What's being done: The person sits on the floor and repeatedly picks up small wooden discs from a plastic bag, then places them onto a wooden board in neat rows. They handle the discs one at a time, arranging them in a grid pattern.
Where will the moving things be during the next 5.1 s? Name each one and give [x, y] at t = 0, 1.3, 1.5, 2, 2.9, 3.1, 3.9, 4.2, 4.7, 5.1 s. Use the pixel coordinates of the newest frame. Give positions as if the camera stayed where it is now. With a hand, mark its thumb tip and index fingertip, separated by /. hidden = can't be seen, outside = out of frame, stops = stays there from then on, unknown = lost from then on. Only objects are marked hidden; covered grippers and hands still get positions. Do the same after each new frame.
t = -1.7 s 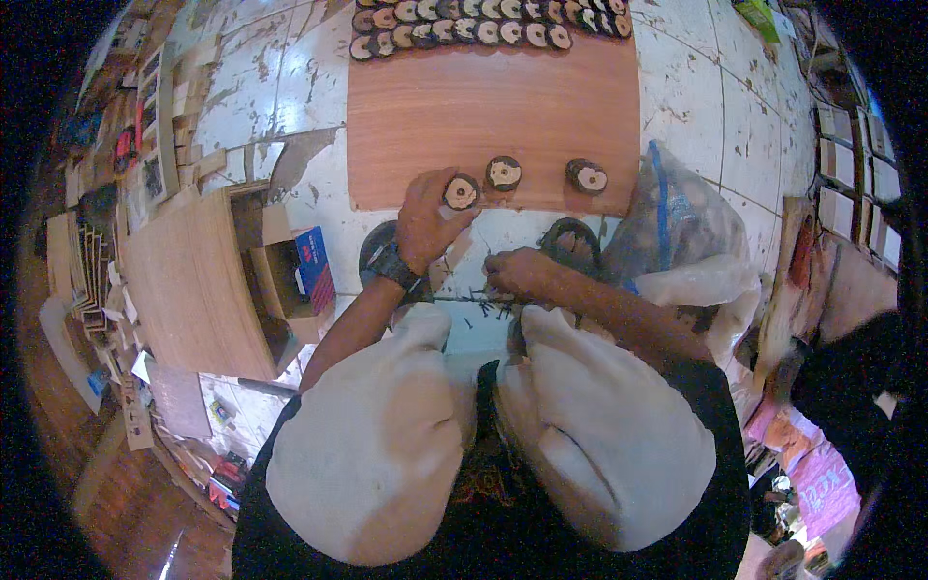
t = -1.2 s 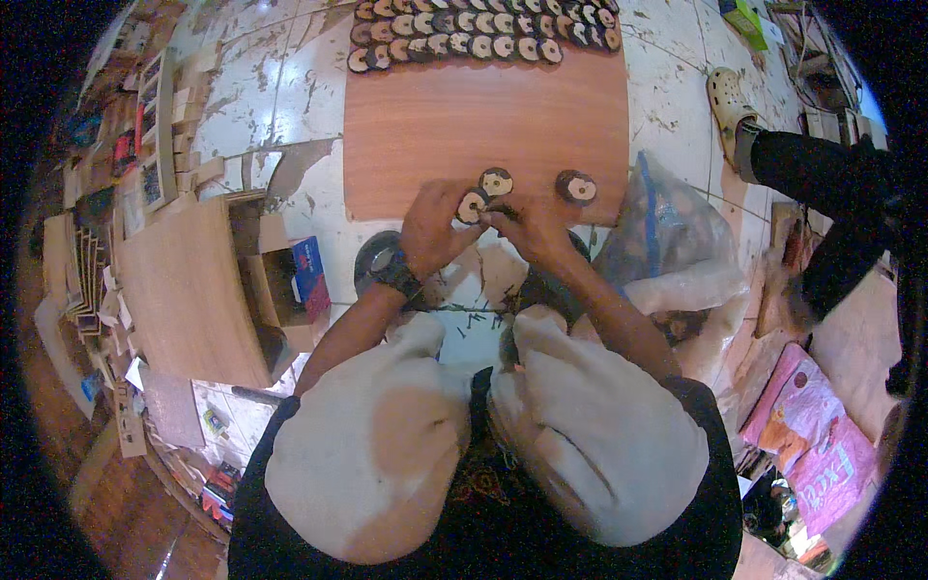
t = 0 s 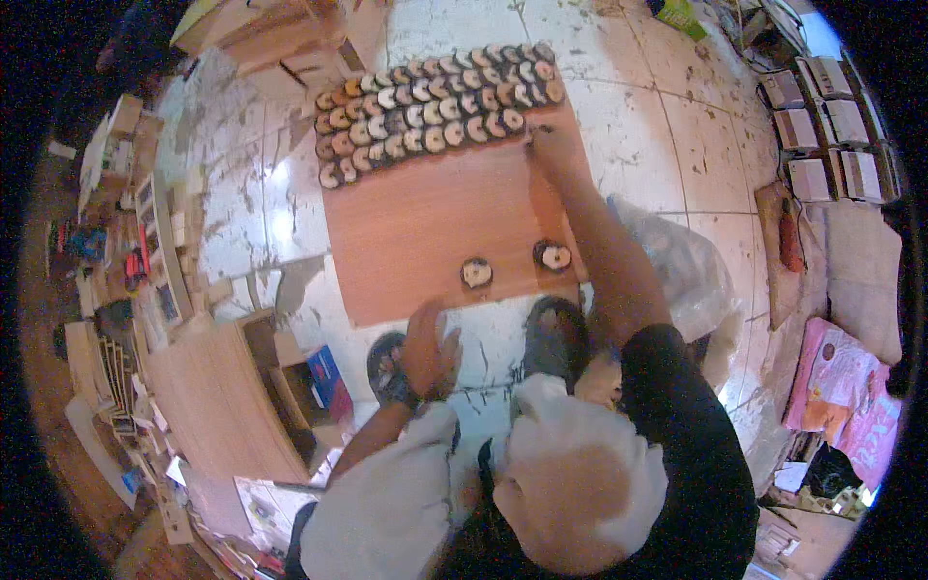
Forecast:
wooden disc with dark bark rim: [476, 271] [477, 276] [473, 283] [474, 284] [530, 119] stops
wooden disc with dark bark rim: hidden hidden hidden hidden [476, 276] [476, 276] [438, 285] [448, 295] [462, 295] [527, 157]
left hand: [456, 334]/[438, 303] [487, 289]/[478, 254] [488, 295]/[472, 256] [489, 297]/[465, 248] [456, 303]/[444, 269] [457, 297]/[449, 266] [454, 300]/[432, 269] [461, 309]/[446, 279] [470, 308]/[459, 274] [468, 304]/[434, 262]
right hand: [526, 126]/[524, 131] [500, 297]/[491, 280] [491, 280]/[486, 264] [492, 287]/[486, 273] [532, 124]/[529, 125] [541, 134]/[542, 131] [477, 378]/[474, 371] [485, 327]/[483, 320] [473, 294]/[474, 277] [535, 167]/[537, 157]

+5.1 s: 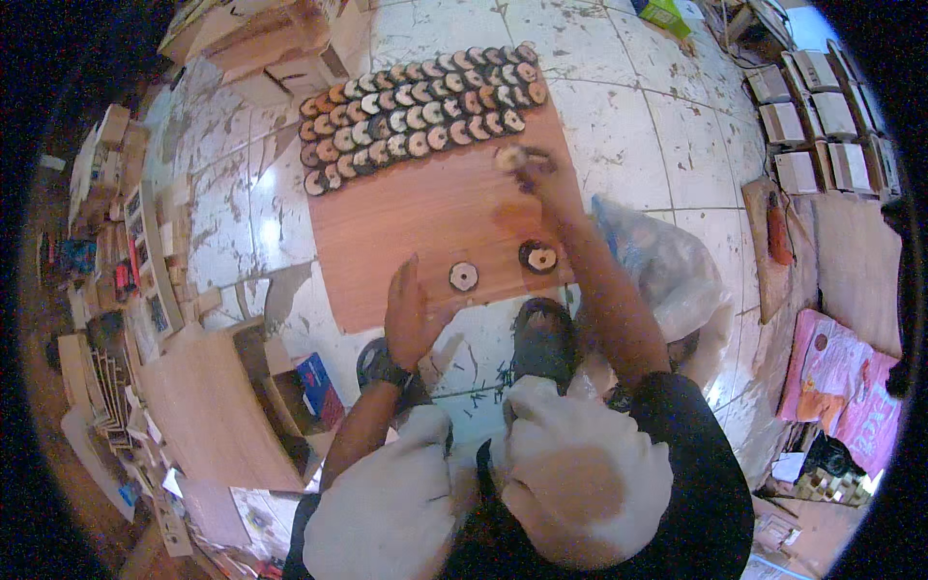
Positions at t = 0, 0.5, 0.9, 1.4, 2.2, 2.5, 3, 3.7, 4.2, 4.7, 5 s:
wooden disc with dark bark rim: [510, 159] [527, 119] stops
pale wooden disc with bark rim: [463, 275] [463, 275] [463, 275] [436, 287] [452, 302] [456, 304] [455, 285] [544, 118] stops
pinkish wooden disc with bark rim: [541, 258] [541, 258] [541, 258] [541, 258] [541, 258] [541, 258] [541, 258] [541, 258] [538, 255] [493, 271] [414, 331]
left hand: [455, 308]/[420, 267] [436, 335]/[416, 302] [457, 308]/[447, 271] [451, 299]/[435, 267] [470, 314]/[445, 272] [474, 314]/[447, 270] [469, 303]/[439, 255] [430, 325]/[404, 290] [439, 323]/[418, 290] [453, 300]/[461, 286] [391, 313]/[417, 303]
right hand: [519, 170]/[521, 159] [533, 123]/[532, 128] [531, 218]/[531, 210] [469, 367]/[460, 357] [467, 296]/[463, 287] [464, 299]/[463, 288] [459, 288]/[460, 266] [547, 122]/[558, 123] [537, 250]/[550, 215] [483, 292]/[486, 243] [424, 357]/[409, 298]

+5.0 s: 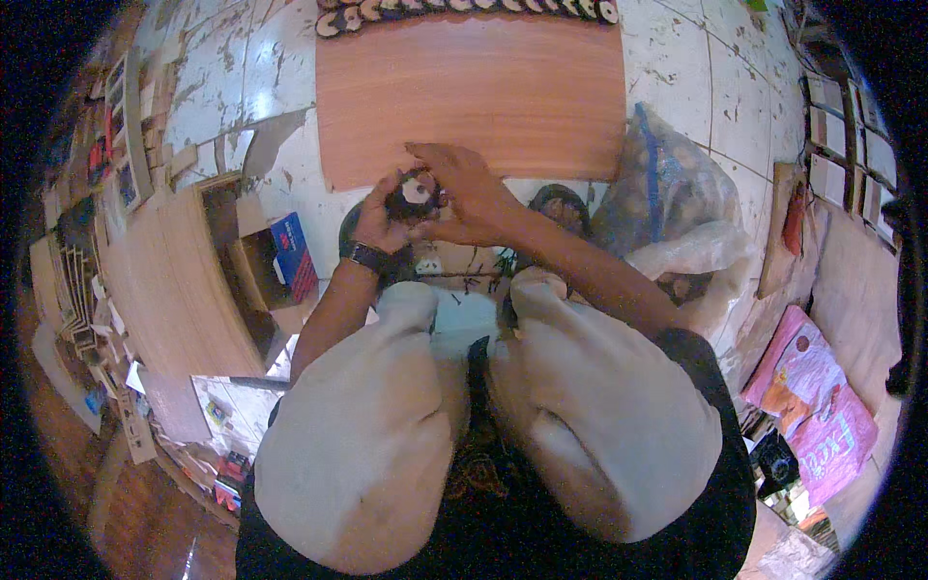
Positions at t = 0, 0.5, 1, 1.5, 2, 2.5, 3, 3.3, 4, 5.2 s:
pinkish wooden disc with bark rim: [418, 190] [407, 189] [412, 189] [412, 181] [376, 176] [329, 56] stops
pale wooden disc with bark rim: hidden hidden hidden hidden hidden [381, 212] [382, 210] [381, 203] [403, 199] [380, 130]
left hand: [391, 171]/[422, 165] [376, 183]/[407, 173] [381, 183]/[411, 173] [390, 176]/[411, 168] [361, 176]/[385, 168] [364, 201]/[389, 191] [373, 206]/[389, 189] [363, 197]/[387, 184] [378, 192]/[409, 182] [363, 171]/[387, 164]
right hand: [423, 224]/[420, 152] [502, 253]/[500, 241] [487, 223]/[482, 214] [429, 179]/[426, 169] [398, 198]/[385, 169] [349, 73]/[339, 51] [390, 83]/[397, 63] [491, 220]/[482, 208] [470, 212]/[463, 200] [392, 151]/[391, 114]

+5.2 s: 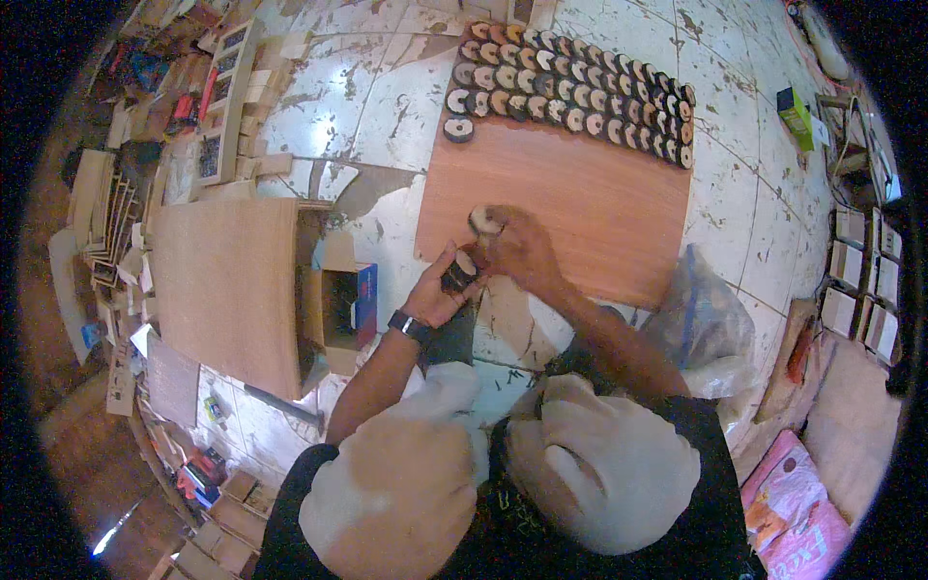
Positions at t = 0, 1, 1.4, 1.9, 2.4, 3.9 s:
pale wooden disc with bark rim: [484, 222] [480, 131] stops
tan wooden disc with bark rim: [463, 265] [470, 285] [472, 286] [492, 284] [498, 220] [502, 131]
mottled wooden disc with bark rim: hidden hidden [454, 302] [474, 300] [460, 279] [465, 284]
left hand: [451, 249]/[472, 249] [454, 268]/[482, 266] [456, 265]/[485, 268] [475, 267]/[495, 262] [457, 250]/[484, 251] [452, 253]/[483, 255]
right hand: [487, 243]/[494, 208] [546, 352]/[534, 340] [529, 329]/[526, 318] [500, 290]/[502, 281] [500, 220]/[502, 209] [509, 367]/[496, 355]

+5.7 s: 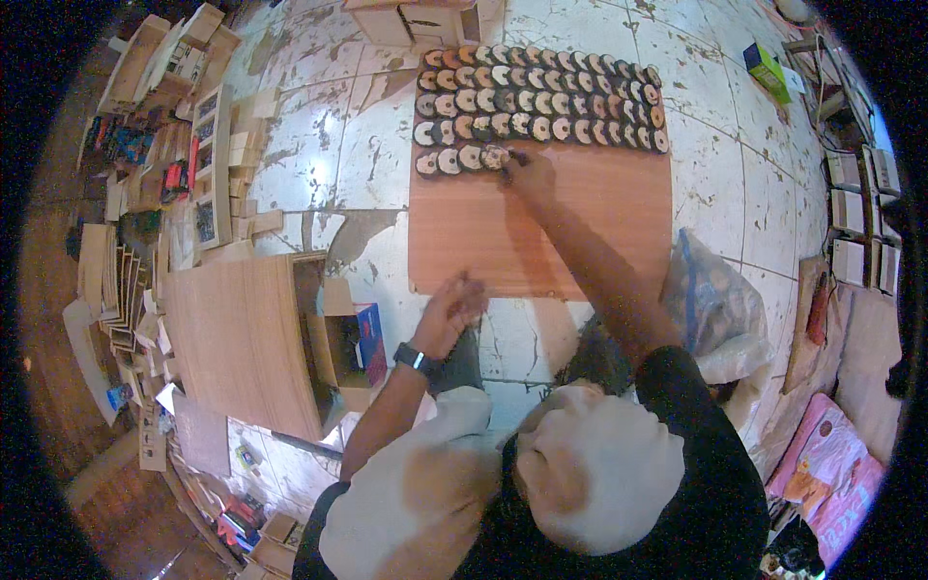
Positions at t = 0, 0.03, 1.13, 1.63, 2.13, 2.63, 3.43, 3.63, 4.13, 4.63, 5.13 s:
small stack of wooden discs: hidden hidden hidden hidden hidden hidden [540, 299] [511, 313] [512, 316] [505, 320] [512, 317]
small stack of wooden discs: hidden hidden hidden hidden hidden hidden [551, 285] [528, 299] [555, 288] [529, 310] [563, 286]
left hand: [456, 282]/[469, 273] [455, 277]/[463, 264] [427, 176]/[434, 171] [449, 202]/[442, 204] [463, 291]/[472, 276] [471, 319]/[477, 297] [537, 245]/[564, 257] [507, 266]/[535, 275] [504, 283]/[534, 287] [510, 288]/[537, 277] [521, 280]/[544, 285]
right hand: [504, 157]/[508, 154] [503, 159]/[508, 155] [470, 194]/[470, 183] [510, 250]/[509, 234] [691, 396]/[699, 385] [658, 415]/[672, 391] [548, 332]/[570, 276] [528, 337]/[531, 290] [572, 277]/[557, 262] [535, 321]/[533, 285] [552, 297]/[561, 267]

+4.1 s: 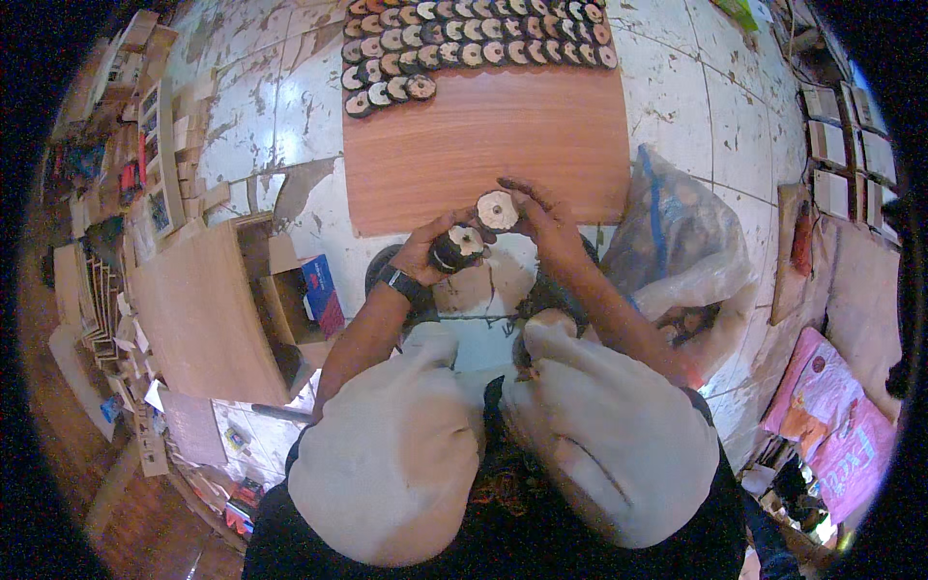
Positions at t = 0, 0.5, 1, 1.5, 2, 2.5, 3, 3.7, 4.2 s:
small stack of wooden discs: [497, 210] [473, 238] [510, 210] [497, 219] [491, 228] [488, 230] [515, 217] [492, 231] [465, 252]
left hand: [444, 212]/[481, 215] [449, 216]/[482, 204] [463, 207]/[491, 211] [463, 208]/[489, 211] [457, 203]/[485, 215] [466, 206]/[492, 223] [462, 207]/[491, 218] [462, 210]/[485, 216] [447, 202]/[482, 209]
right hand: [513, 197]/[499, 183] [479, 247]/[474, 210] [499, 223]/[507, 191] [495, 237]/[499, 193] [481, 250]/[486, 206] [493, 245]/[493, 201] [503, 233]/[504, 193] [489, 249]/[490, 208] [461, 274]/[450, 229]

